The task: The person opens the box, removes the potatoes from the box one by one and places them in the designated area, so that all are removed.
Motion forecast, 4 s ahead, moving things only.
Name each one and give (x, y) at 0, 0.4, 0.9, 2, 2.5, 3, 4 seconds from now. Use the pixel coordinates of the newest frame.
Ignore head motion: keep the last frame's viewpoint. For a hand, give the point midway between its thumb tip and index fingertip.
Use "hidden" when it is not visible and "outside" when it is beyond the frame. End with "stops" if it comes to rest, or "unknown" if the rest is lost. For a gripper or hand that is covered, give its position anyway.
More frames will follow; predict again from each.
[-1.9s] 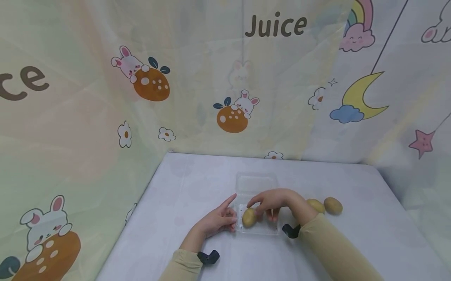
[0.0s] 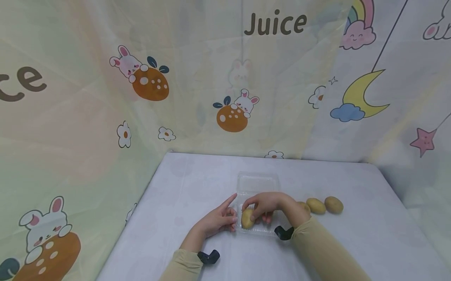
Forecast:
yellow potato: (247, 219) (247, 218) (258, 206) (314, 217) (328, 224) stops
right hand: (249, 218) (249, 217) (259, 205) (318, 215) (334, 222) stops

